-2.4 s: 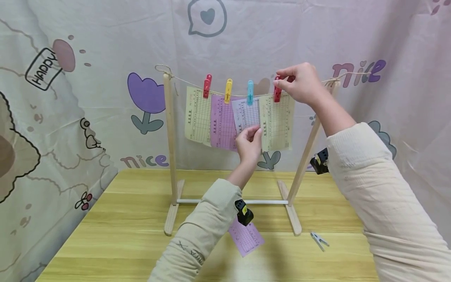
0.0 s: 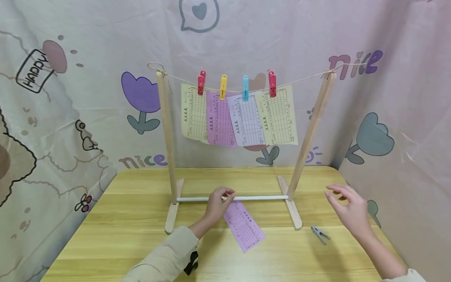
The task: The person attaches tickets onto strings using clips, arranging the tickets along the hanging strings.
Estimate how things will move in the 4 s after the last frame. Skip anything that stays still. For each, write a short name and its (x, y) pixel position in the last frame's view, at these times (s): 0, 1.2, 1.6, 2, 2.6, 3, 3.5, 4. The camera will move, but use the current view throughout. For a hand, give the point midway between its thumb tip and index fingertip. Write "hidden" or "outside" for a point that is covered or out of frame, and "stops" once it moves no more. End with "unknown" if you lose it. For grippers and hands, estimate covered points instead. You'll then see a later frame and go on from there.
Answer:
left hand: (231, 196) (235, 218) (239, 218) (240, 217) (239, 220) (237, 223) stops
right hand: (327, 193) (327, 224) (322, 229) (319, 233) (319, 236) (321, 239) stops

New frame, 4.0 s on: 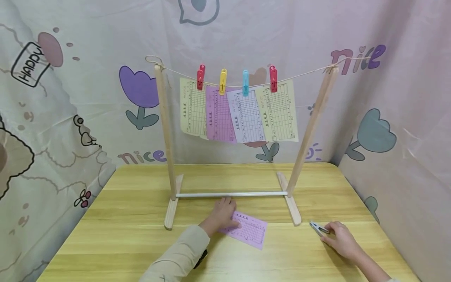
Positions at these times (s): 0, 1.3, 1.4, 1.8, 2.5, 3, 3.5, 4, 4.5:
pink paper ticket: (245, 230) (239, 234) (239, 234) (234, 234) (233, 234) (236, 227) (245, 220) (261, 209) (271, 189)
gray clothespin: (319, 229) (321, 229) (321, 228) (325, 227) (326, 220) (322, 213) (320, 201) (321, 187) (326, 172)
left hand: (233, 221) (226, 228) (224, 228) (220, 228) (222, 227) (225, 220) (230, 214) (243, 206) (253, 189)
right hand: (321, 238) (324, 236) (325, 235) (328, 233) (329, 225) (325, 214) (323, 203) (326, 189) (331, 173)

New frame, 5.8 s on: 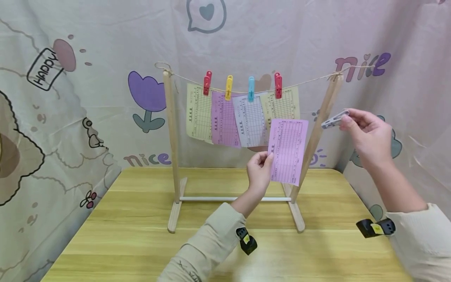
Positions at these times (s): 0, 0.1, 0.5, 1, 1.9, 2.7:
pink paper ticket: (287, 151) (289, 149) (294, 139) (299, 129) (303, 121) (304, 118)
gray clothespin: (335, 120) (334, 115) (330, 97) (323, 77) (314, 72) (312, 79)
left hand: (270, 155) (272, 153) (276, 143) (281, 133) (286, 127) (288, 124)
right hand: (340, 115) (340, 108) (334, 88) (327, 66) (316, 57) (309, 65)

